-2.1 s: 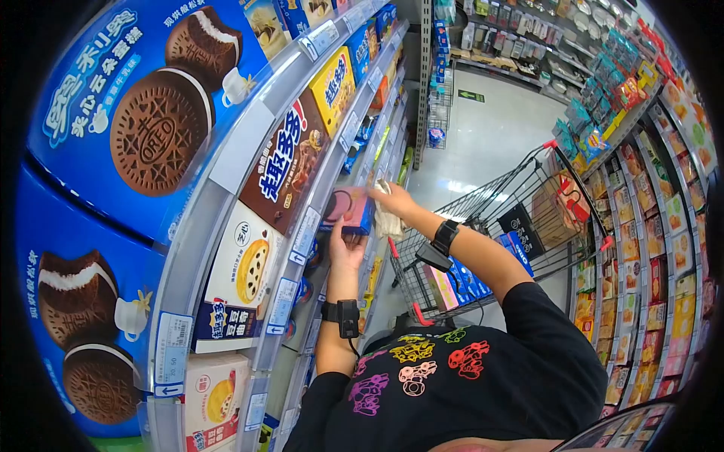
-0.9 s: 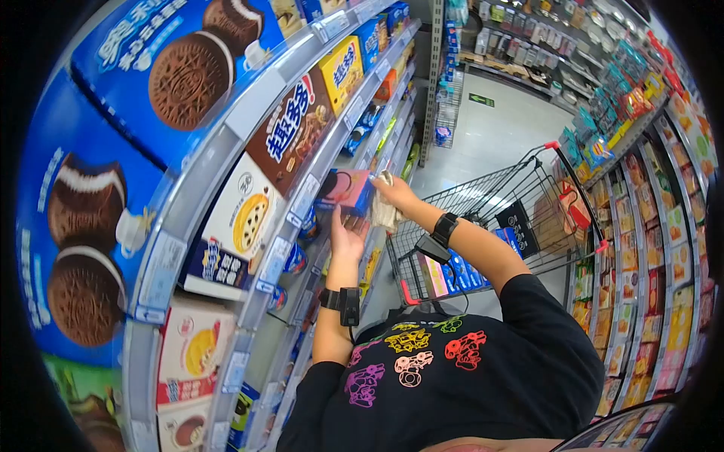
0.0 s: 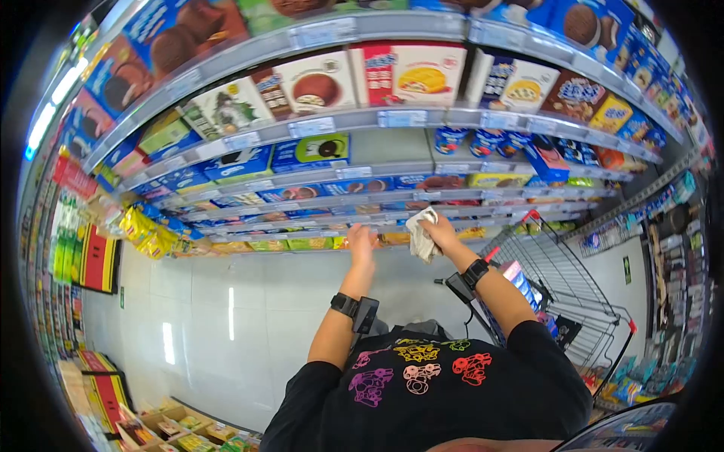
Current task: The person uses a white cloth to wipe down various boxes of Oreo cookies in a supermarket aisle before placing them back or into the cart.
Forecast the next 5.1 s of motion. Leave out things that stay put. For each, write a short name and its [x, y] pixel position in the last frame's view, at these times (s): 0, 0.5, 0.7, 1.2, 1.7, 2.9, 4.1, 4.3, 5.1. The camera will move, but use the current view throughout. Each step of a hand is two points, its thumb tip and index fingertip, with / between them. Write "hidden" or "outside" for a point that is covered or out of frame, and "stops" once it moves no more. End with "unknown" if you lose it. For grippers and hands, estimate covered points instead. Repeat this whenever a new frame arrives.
white cloth: [422, 235] [348, 172] [356, 168] [361, 169] [361, 168] [343, 181] [503, 408] [502, 413] [458, 392]
green and blue Oreo box: [311, 153] [311, 153] [312, 157] [314, 160] [313, 159] [318, 171] [502, 378] [488, 373] [421, 355]
left hand: [367, 228]/[361, 224] [282, 187]/[271, 178] [284, 179]/[270, 166] [291, 175]/[271, 166] [292, 167]/[277, 156] [310, 217]/[276, 195] [455, 420]/[481, 407] [459, 419]/[484, 372] [419, 349]/[432, 355]
right hand: [422, 220]/[424, 216] [342, 156]/[352, 141] [347, 154]/[357, 144] [346, 152]/[353, 147] [347, 148]/[353, 146] [348, 160]/[353, 150] [524, 396]/[532, 383] [524, 398]/[532, 384] [441, 392]/[495, 386]

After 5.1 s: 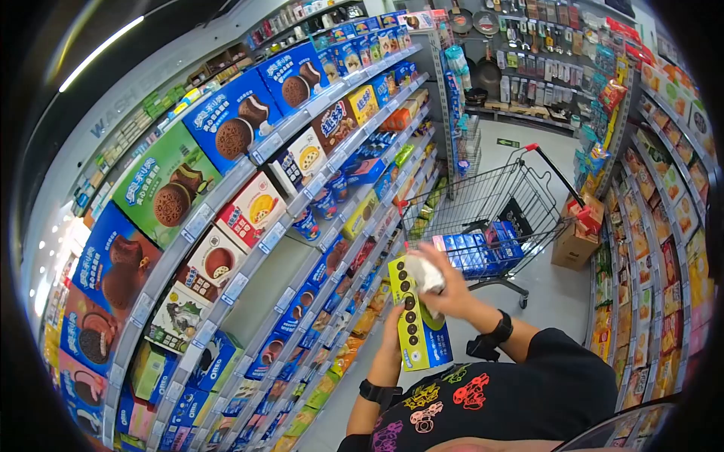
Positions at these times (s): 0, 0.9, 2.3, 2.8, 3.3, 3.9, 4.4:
white cloth: [424, 275] [400, 269] [399, 294] [400, 286] [428, 282] [415, 317] [432, 315]
green and blue Oreo box: [420, 314] [408, 313] [368, 301] [383, 304] [391, 301] [378, 318] [372, 332]
left hand: [401, 304]/[416, 301] [383, 302]/[395, 286] [388, 321]/[368, 299] [397, 314]/[365, 303] [389, 317]/[361, 308] [389, 326]/[351, 316] [391, 336]/[357, 316]
right hand: [425, 290]/[425, 245] [410, 302]/[395, 273] [410, 327]/[395, 283] [404, 328]/[391, 296] [429, 293]/[419, 272] [408, 288]/[389, 294] [422, 276]/[391, 298]

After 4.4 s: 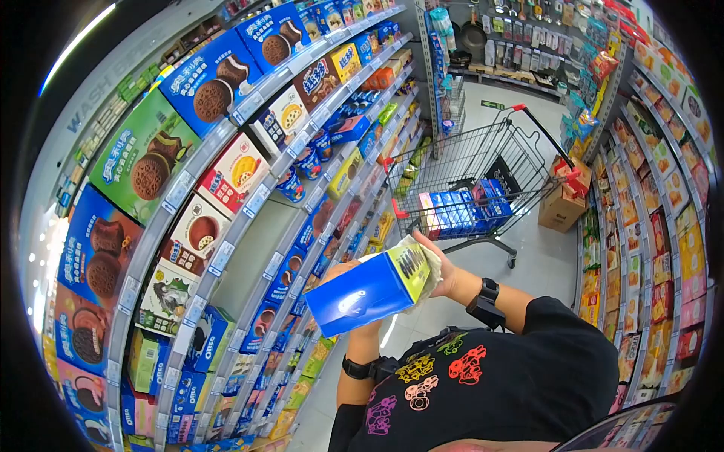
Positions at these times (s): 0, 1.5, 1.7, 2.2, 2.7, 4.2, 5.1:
white cloth: [431, 269] [423, 285] [427, 270] [431, 276] [440, 250] [428, 233] [447, 245]
green and blue Oreo box: [369, 290] [390, 293] [372, 262] [381, 267] [402, 266] [419, 282] [410, 263]
left hand: [390, 294]/[353, 274] [373, 274]/[381, 250] [334, 269]/[341, 242] [375, 270]/[375, 252] [393, 280]/[403, 264] [429, 292]/[422, 266] [421, 294]/[410, 263]
right hand: [417, 229]/[387, 252] [422, 291]/[406, 305] [415, 276]/[397, 275] [415, 286]/[405, 265] [424, 270]/[418, 230] [428, 253]/[416, 234] [441, 232]/[425, 224]

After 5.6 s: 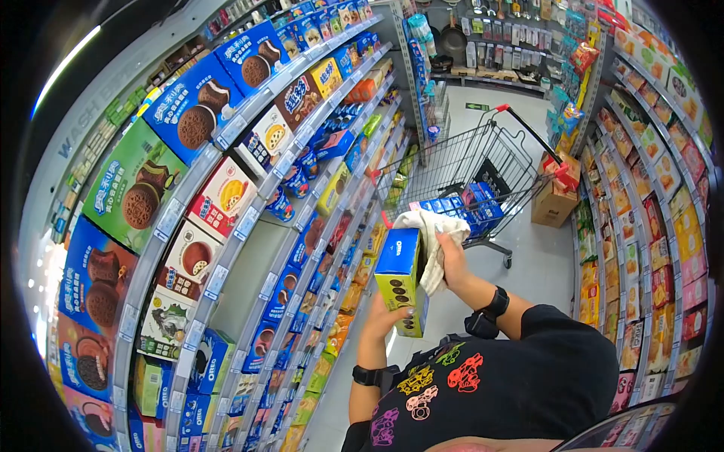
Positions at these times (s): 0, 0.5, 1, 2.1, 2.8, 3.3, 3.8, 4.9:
white cloth: [436, 240] [432, 250] [424, 259] [417, 305] [432, 321] [400, 289] [373, 333] [384, 308]
green and blue Oreo box: [402, 280] [400, 274] [397, 279] [366, 278] [385, 305] [356, 297] [347, 324] [357, 283]
left hand: [412, 309]/[404, 280] [414, 299]/[400, 271] [410, 291]/[379, 264] [396, 306]/[350, 284] [384, 327]/[361, 283] [354, 308]/[343, 293] [327, 331]/[333, 313] [341, 288]/[358, 276]
right hand: [437, 232]/[422, 225] [421, 252]/[409, 248] [414, 260]/[404, 267] [404, 277]/[389, 292] [405, 292]/[395, 305] [392, 294]/[384, 278] [369, 344]/[363, 309] [397, 332]/[377, 300]

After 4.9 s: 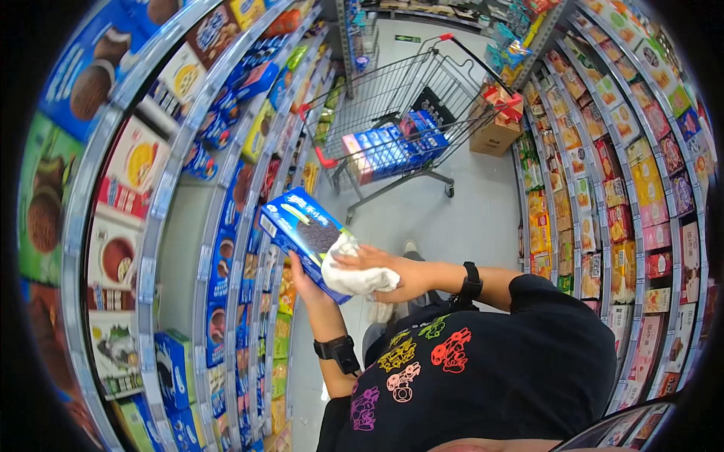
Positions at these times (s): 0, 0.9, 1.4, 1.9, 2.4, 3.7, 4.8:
white cloth: [353, 270] [463, 128] [422, 85] [418, 119] [420, 123] [406, 137] [394, 100]
green and blue Oreo box: [309, 242] [440, 101] [404, 76] [403, 111] [407, 113] [397, 151] [397, 151]
wire shopping cart with red corners: [396, 119] [396, 119] [396, 119] [396, 119] [396, 119] [404, 111] [391, 79]
left hand: [291, 252]/[308, 232] [446, 107]/[430, 103] [405, 81]/[399, 83] [408, 111]/[400, 120] [415, 113]/[408, 124] [393, 194]/[387, 193] [330, 54]/[328, 48]
right hand: [374, 297]/[343, 263] [458, 120]/[450, 124] [414, 82]/[413, 84] [416, 119]/[411, 114] [420, 126]/[410, 123] [409, 141]/[410, 134] [402, 102]/[402, 101]

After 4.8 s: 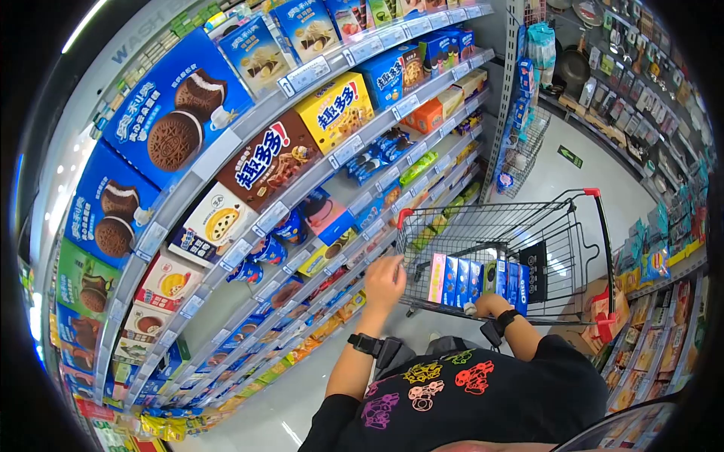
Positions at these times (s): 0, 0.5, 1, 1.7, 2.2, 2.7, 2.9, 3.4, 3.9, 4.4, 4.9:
white cloth: [472, 308] [438, 259] [352, 186] [341, 185] [334, 191] [342, 196] [338, 193] [355, 201] [409, 228] [444, 309] [394, 409]
pink and blue Oreo box: hidden hidden hidden hidden hidden hidden hidden [331, 187] [364, 204] [359, 246] [321, 391]
left hand: [399, 267]/[400, 258] [337, 207]/[323, 192] [321, 182]/[316, 173] [322, 189]/[315, 180] [322, 189]/[313, 180] [325, 196]/[316, 183] [330, 201]/[313, 185] [357, 224]/[320, 197] [411, 253]/[372, 223] [412, 330]/[382, 321] outside
right hand: [475, 320]/[481, 312] [437, 255]/[442, 258] [350, 173]/[347, 154] [330, 165]/[325, 169] [323, 169]/[320, 170] [332, 180]/[332, 170] [336, 184]/[335, 168] [357, 197]/[356, 176] [413, 222]/[415, 196] [460, 293]/[445, 256] [375, 402]/[364, 389]

